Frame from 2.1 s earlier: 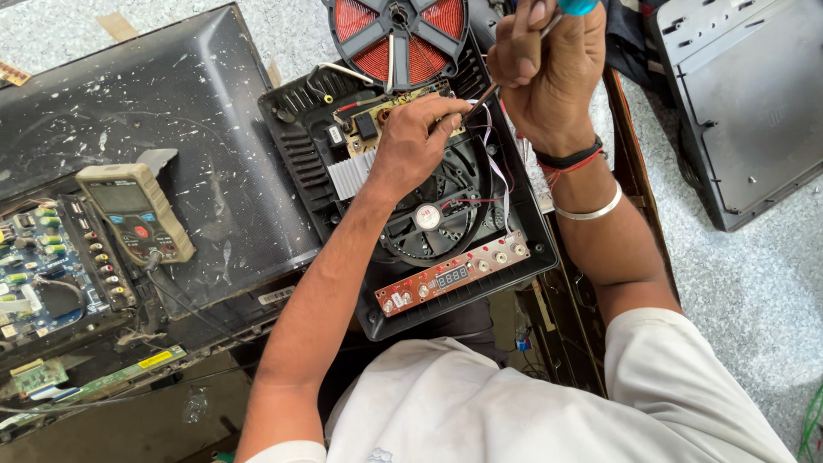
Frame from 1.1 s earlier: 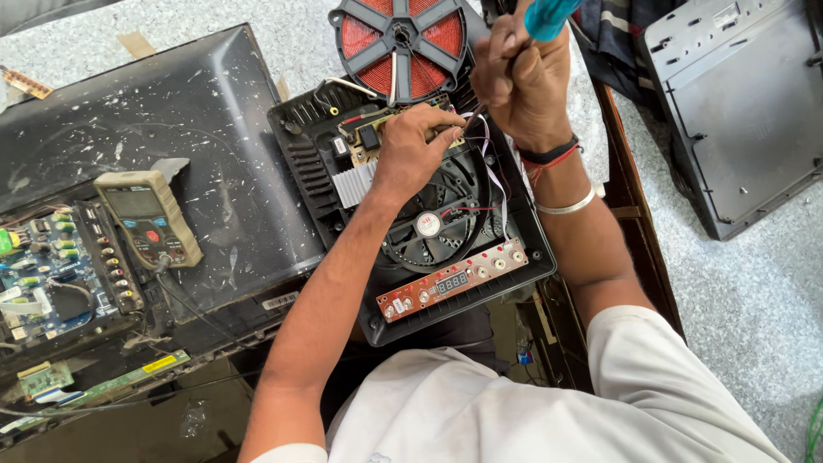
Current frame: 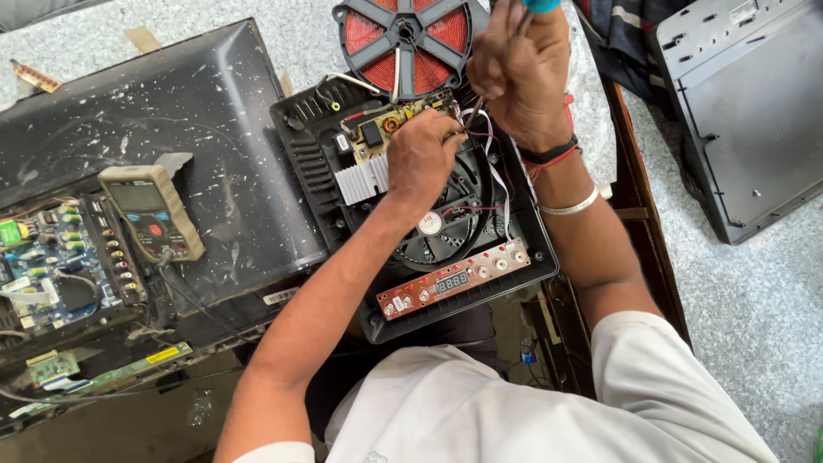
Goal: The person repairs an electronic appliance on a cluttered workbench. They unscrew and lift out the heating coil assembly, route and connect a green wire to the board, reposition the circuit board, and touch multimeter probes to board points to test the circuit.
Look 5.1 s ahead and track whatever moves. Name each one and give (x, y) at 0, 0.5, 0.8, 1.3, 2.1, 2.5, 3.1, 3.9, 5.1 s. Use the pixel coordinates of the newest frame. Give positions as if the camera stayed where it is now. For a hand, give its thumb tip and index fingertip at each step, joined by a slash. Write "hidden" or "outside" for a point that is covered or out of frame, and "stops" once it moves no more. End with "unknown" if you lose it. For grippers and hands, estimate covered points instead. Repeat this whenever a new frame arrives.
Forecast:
teal-handled screwdriver: (514, 41) (516, 41) (513, 48) (661, 195) (799, 332) stops
circuit board with heatsink: (388, 131) (388, 131) (388, 131) (388, 131) (388, 131) (388, 131) (388, 131) (379, 140) (430, 87)
left hand: (464, 138)/(458, 128) (460, 138)/(457, 126) (461, 139)/(458, 125) (453, 127)/(453, 117) (507, 173)/(510, 166) (518, 92)/(518, 95) (450, 154)/(432, 131) (350, 180)/(331, 145) (357, 86)/(370, 70)
right hand: (527, 33)/(506, 33) (543, 30)/(512, 31) (563, 11)/(525, 20) outside/(690, 4) (773, 341)/(795, 336) (780, 335)/(785, 326) (739, 276)/(734, 269) (385, 183)/(367, 134) (453, 23)/(439, 34)

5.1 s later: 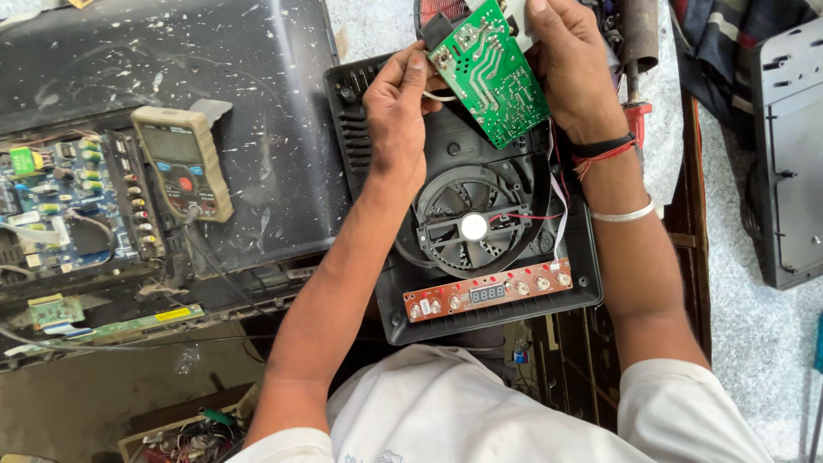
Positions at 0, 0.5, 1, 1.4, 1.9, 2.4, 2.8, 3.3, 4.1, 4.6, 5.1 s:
circuit board with heatsink: (489, 71) (486, 77) (493, 84) (491, 89) stops
left hand: (419, 58)/(434, 42) (429, 55)/(434, 40) (460, 86)/(450, 55) (448, 81)/(453, 62) (428, 76)/(441, 68) (429, 72)/(441, 72) (424, 69)/(440, 69) (422, 68)/(440, 61) (427, 65)/(440, 56) (423, 56)/(445, 47) (418, 61)/(440, 54)
right hand: (539, 3)/(519, 14) (531, 10)/(514, 45) (551, 23)/(514, 27) (550, 28)/(517, 38) (543, 33)/(515, 46) (530, 30)/(506, 50) (531, 30)/(508, 46) (532, 29)/(509, 44) (535, 33)/(525, 42) (531, 22)/(519, 32) (532, 24)/(499, 14)

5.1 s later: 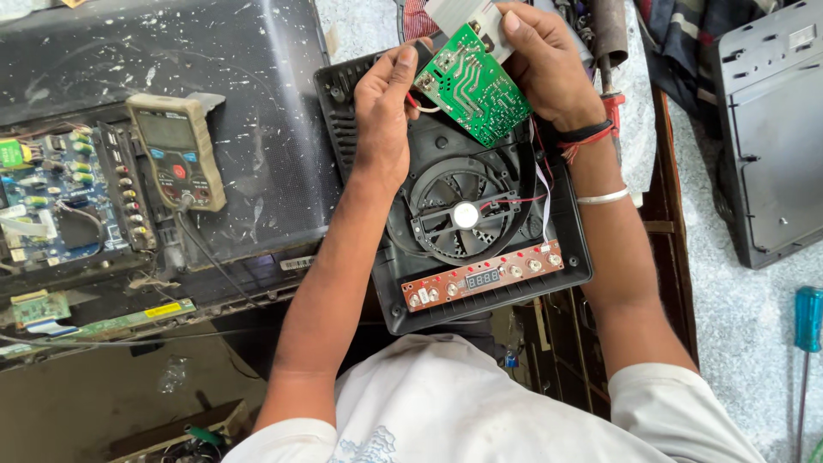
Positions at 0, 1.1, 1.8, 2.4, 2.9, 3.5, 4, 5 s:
left hand: (406, 55)/(427, 50) (402, 73)/(414, 56) (416, 66)/(422, 53) (416, 64)/(428, 59) (409, 59)/(424, 67) (416, 53)/(443, 70) (410, 56)/(435, 70) (402, 58)/(424, 55)
right hand: (513, 20)/(482, 12) (514, 14)/(486, 17) (518, 7)/(493, 9) (523, 8)/(498, 7) (519, 15)/(492, 18) (512, 26)/(481, 21) (510, 30)/(477, 22) (547, 17)/(522, 18)

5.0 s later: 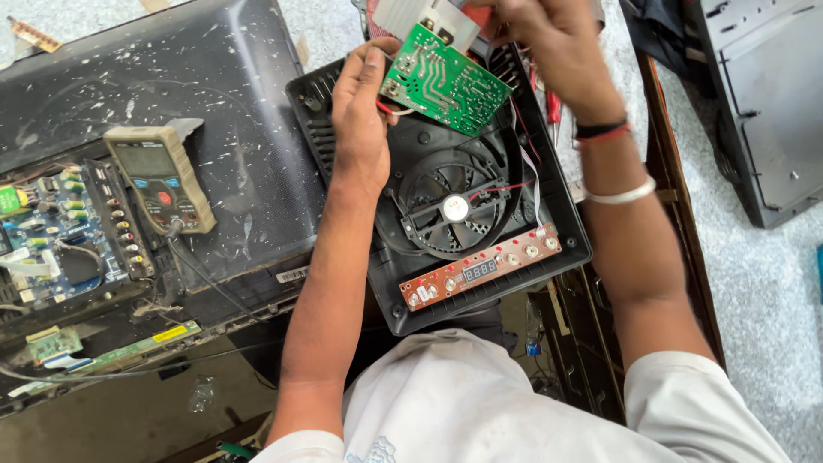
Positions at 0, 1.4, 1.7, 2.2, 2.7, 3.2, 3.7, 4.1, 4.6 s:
circuit board with heatsink: (442, 77) (436, 145) (435, 134) (436, 140) (437, 137) (426, 148) stops
left hand: (371, 54)/(393, 48) (382, 133)/(382, 169) (444, 189)/(403, 133) (453, 204)/(400, 125) (446, 201)/(407, 135) (512, 289)/(526, 251) (539, 293)/(549, 264) (480, 277)/(480, 253) (489, 294)/(488, 276)
right hand: outside (493, 146)/(489, 111) (473, 165)/(470, 133) (474, 170)/(472, 140) (568, 163)/(570, 149) (769, 430)/(787, 432) outside outside outside

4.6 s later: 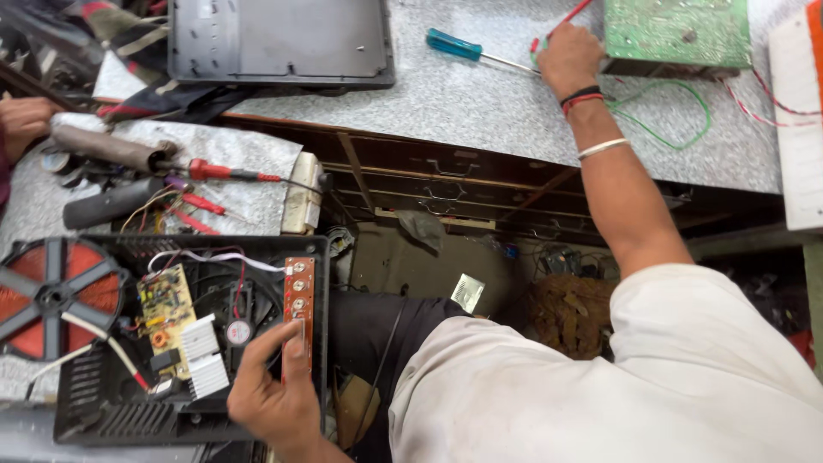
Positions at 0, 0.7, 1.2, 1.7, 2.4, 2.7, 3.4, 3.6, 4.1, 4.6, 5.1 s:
beige digital multimeter: outside outside outside outside outside (154, 458) outside outside outside outside outside
red probe with green lead: (649, 109) (630, 119) (505, 211) (237, 408) (209, 434) (188, 442) outside outside (328, 240) (230, 428) (221, 432)
black probe with black lead: outside outside outside outside outside outside outside outside outside outside (343, 414)
left hand: (295, 336)/(285, 328) (316, 300)/(315, 295) (298, 314)/(292, 307) outside outside (199, 445)/outside outside outside outside outside (323, 392)/(311, 386)
right hand: (538, 42)/(554, 39) (530, 31)/(552, 41) (519, 75)/(517, 82) (248, 390)/(246, 378) (238, 416)/(210, 422) (228, 407)/(204, 408) outside (306, 397)/(316, 406) (442, 143)/(431, 152) (315, 350)/(298, 367) (319, 425)/(307, 443)

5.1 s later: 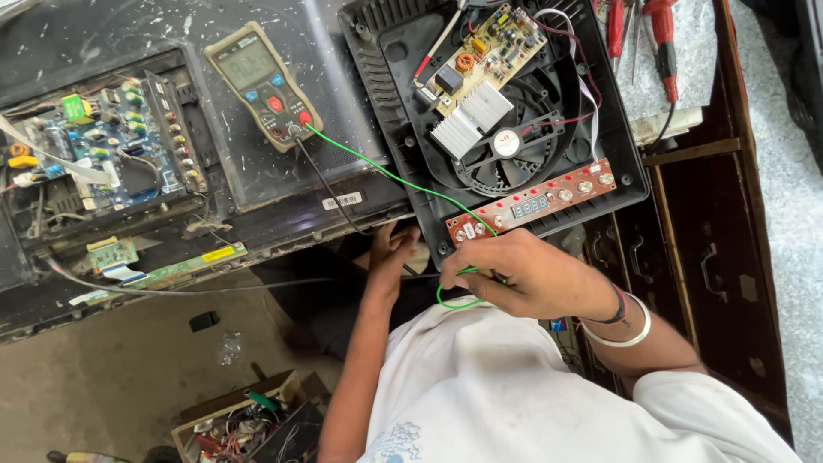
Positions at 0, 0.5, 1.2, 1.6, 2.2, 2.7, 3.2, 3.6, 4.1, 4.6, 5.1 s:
red probe with green lead: (437, 195) (439, 198) (445, 193) (532, 166) (478, 218) (496, 209) (542, 209) (594, 213) (656, 26) (584, 48) (584, 51)
black probe with black lead: (386, 251) (378, 246) (361, 145) (493, 163) (429, 204) (451, 209) (209, 206) (226, 309) (372, 76) (434, 74) (439, 62)
left hand: (412, 231)/(402, 211) (394, 267)/(420, 274) (304, 114)/(330, 107) (455, 219)/(464, 217) (345, 168)/(372, 120) (472, 186)/(500, 184) (250, 186)/(283, 216) (241, 305)/(325, 282) (419, 50)/(410, 31) (467, 54)/(462, 37) (471, 48)/(469, 32)
right hand: (467, 283)/(451, 281) (487, 262)/(470, 256) (455, 260)/(460, 265) (536, 68)/(517, 97) (448, 229)/(469, 221) (490, 198)/(511, 149) (690, 170)/(690, 137) (820, 40)/(769, 35) (612, 23)/(600, 18) (535, 51)/(529, 34) (531, 53)/(528, 37)

